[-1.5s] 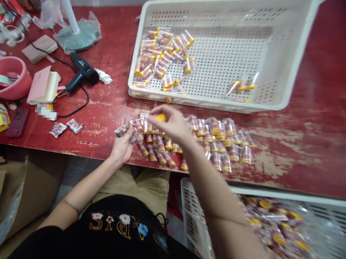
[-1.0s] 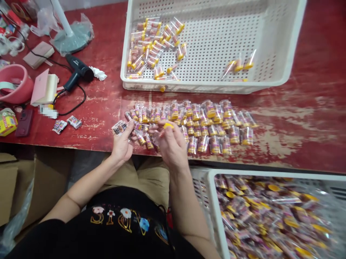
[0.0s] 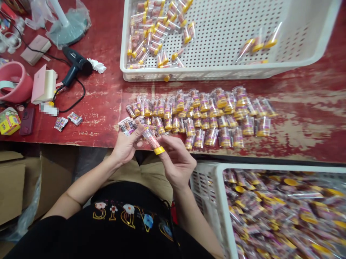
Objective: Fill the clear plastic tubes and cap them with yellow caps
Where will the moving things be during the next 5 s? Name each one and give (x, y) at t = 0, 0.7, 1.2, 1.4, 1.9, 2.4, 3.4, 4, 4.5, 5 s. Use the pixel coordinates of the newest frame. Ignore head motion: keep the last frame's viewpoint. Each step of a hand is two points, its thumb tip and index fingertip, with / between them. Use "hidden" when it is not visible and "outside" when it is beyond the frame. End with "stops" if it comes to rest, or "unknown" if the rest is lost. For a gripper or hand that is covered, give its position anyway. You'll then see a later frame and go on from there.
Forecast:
stack of printed label sleeves: (128, 127) (135, 132) (134, 128) (130, 121) (117, 118) (123, 121) (133, 127) (162, 127) (195, 127) (140, 129)
clear tube with yellow cap: (154, 142) (153, 134) (150, 130) (157, 115) (180, 97) stops
clear tube with yellow cap: (178, 53) (178, 53) (178, 53) (178, 53) (171, 54) (162, 117) (178, 138) (198, 140) (218, 141) (162, 131)
left hand: (149, 125)/(145, 126) (159, 135)/(152, 122) (157, 131)/(148, 118) (144, 117)/(143, 113) (127, 112)/(128, 112) (137, 113)/(136, 112) (148, 123)/(144, 124) unknown
right hand: (159, 150)/(162, 137) (159, 143)/(162, 137) (157, 137)/(158, 131) (160, 122)/(160, 117) (162, 36)/(168, 40) (139, 118)/(142, 118) (171, 142)/(181, 130) unknown

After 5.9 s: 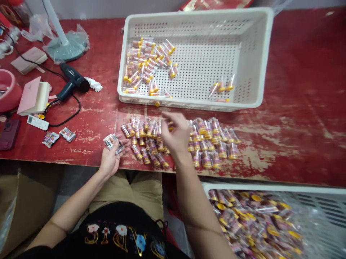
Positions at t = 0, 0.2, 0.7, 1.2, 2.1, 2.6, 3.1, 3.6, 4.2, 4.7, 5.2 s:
stack of printed label sleeves: (112, 142) (116, 137) (120, 135) (115, 150) (129, 150) (132, 153) (133, 156) (120, 147) (118, 133) (116, 151) (116, 151)
clear tube with yellow cap: (155, 86) (155, 86) (142, 148) (149, 153) (159, 161) (148, 154) (149, 154) hidden hidden hidden hidden
clear tube with yellow cap: (151, 87) (151, 87) (151, 87) (151, 87) (151, 87) (151, 87) (151, 87) (151, 87) (156, 104) (153, 153) (156, 156)
left hand: (121, 138)/(121, 136) (128, 134)/(126, 135) (134, 134)/(130, 132) (133, 142)/(124, 150) (150, 152)/(140, 149) (155, 159)/(146, 144) (157, 164)/(147, 142) (133, 145)/(129, 138) (129, 128)/(125, 133) (135, 146)/(128, 143) (130, 141)/(125, 144)
right hand: (161, 116)/(158, 108) (158, 80)/(158, 81) (130, 145)/(135, 143) (139, 146)/(139, 151) (157, 166)/(163, 156) (155, 168)/(157, 157) (158, 167)/(159, 163) (174, 127)/(172, 122) (143, 105)/(145, 109) (136, 150)/(139, 146) (150, 166)/(153, 150)

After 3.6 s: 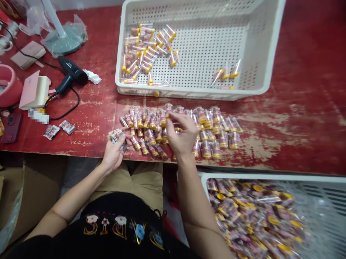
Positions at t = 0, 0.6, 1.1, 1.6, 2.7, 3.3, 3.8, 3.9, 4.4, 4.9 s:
stack of printed label sleeves: (116, 137) (114, 123) (111, 139) (112, 140) (127, 142) (129, 145) (132, 142) (133, 140) (120, 131) (115, 125)
clear tube with yellow cap: (150, 78) (154, 93) (150, 141) (152, 143) (144, 142) (146, 143) (148, 139) (151, 136) hidden hidden
clear tube with yellow cap: (176, 56) (176, 56) (176, 56) (176, 56) (176, 56) (176, 56) (176, 56) (176, 56) (176, 56) (171, 96)
left hand: (129, 134)/(126, 128) (125, 117)/(122, 122) (129, 133)/(124, 132) (126, 129)/(122, 133) (149, 147)/(141, 139) (146, 147)/(138, 137) (151, 144)/(142, 133) (149, 138)/(143, 130) (132, 128)/(130, 128) (127, 116)/(124, 119)
right hand: (171, 116)/(169, 110) (139, 94)/(142, 99) (131, 138)/(135, 134) (146, 153)/(148, 138) (152, 156)/(156, 143) (154, 152)/(155, 145) (155, 148)/(156, 143) (163, 140)/(163, 135) (187, 60)/(184, 64) (147, 97)/(148, 96)

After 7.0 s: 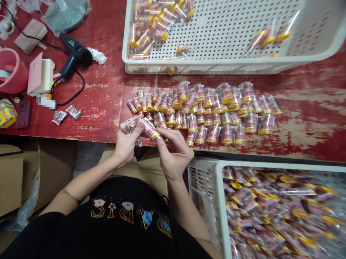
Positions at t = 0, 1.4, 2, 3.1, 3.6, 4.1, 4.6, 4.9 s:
stack of printed label sleeves: (129, 126) (111, 115) (116, 115) (124, 126) (126, 128) (125, 131) (121, 130) (119, 121)
clear tube with yellow cap: (183, 50) (176, 45) (145, 114) (157, 136) (148, 131) (143, 129) (139, 126) hidden
left hand: (146, 122)/(143, 116) (122, 110)/(119, 111) (129, 108)/(126, 104) (145, 123)/(134, 109) (151, 132)/(141, 115) (146, 134)/(136, 117) (126, 127)/(127, 124) (125, 118)/(125, 116)
right hand: (157, 138)/(157, 129) (179, 39)/(178, 47) (131, 116)/(134, 117) (159, 145)/(166, 135) (153, 143)/(154, 131) (150, 138)/(151, 131) (148, 129)/(142, 122) (142, 115)/(138, 107)

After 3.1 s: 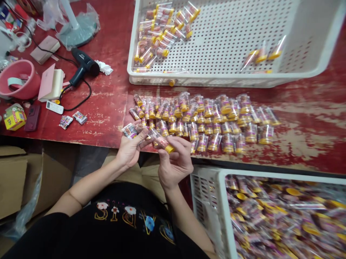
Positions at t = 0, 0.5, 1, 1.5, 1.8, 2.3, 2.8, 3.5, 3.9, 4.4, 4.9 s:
stack of printed label sleeves: (130, 131) (132, 133) (130, 135) (125, 135) (123, 127) (115, 126) (123, 128) (127, 132) (130, 130) stops
clear tube with yellow cap: (161, 141) (152, 135) (146, 133) (141, 131) hidden hidden hidden hidden hidden hidden hidden
clear tube with yellow cap: hidden hidden hidden hidden hidden (166, 56) (157, 129) (170, 139) (156, 143) (154, 146) (162, 148)
left hand: (149, 128)/(139, 116) (155, 137)/(145, 121) (151, 139)/(141, 123) (130, 132)/(131, 130) (130, 124)/(129, 122) (121, 122)/(121, 117) (140, 122)/(135, 123) (143, 125)/(141, 127) (146, 126)/(143, 127) (142, 125)/(138, 123) (141, 126)/(141, 125)
right hand: (163, 150)/(169, 141) (157, 148)/(158, 136) (154, 144)/(155, 137) (151, 135)/(146, 129) (146, 121)/(142, 115) (168, 51)/(173, 60) (142, 127)/(145, 132) (170, 143)/(176, 132) (164, 156)/(163, 144) (161, 158)/(159, 145) (167, 156)/(166, 144)

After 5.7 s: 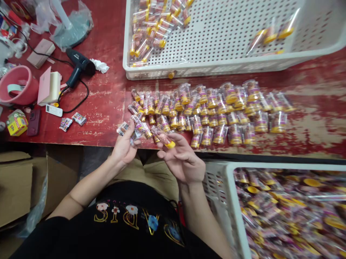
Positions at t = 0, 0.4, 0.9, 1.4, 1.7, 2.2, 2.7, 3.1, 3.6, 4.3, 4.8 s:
stack of printed label sleeves: (123, 129) (128, 131) (126, 132) (125, 134) (121, 133) (126, 135) (126, 136) (126, 136) stops
clear tube with yellow cap: (164, 138) (158, 139) (158, 140) (166, 140) (166, 146) (173, 148) (165, 148) (167, 150) (161, 151) (161, 147) (161, 148)
left hand: (140, 119)/(136, 125) (146, 123)/(142, 127) (142, 124)/(138, 128) (141, 124)/(137, 132) (136, 121)/(134, 127) (143, 125)/(139, 129) (141, 125)/(140, 131) (138, 125)/(139, 131) (139, 126)/(136, 133) stops
right hand: (174, 149)/(166, 137) (143, 140)/(150, 135) (144, 140)/(151, 135) (149, 135)/(159, 140) (160, 148)/(158, 142) (158, 138)/(167, 145) (146, 140)/(150, 137) (147, 140)/(153, 138) (144, 146)/(146, 142) (158, 150)/(161, 143) (157, 150)/(159, 143)

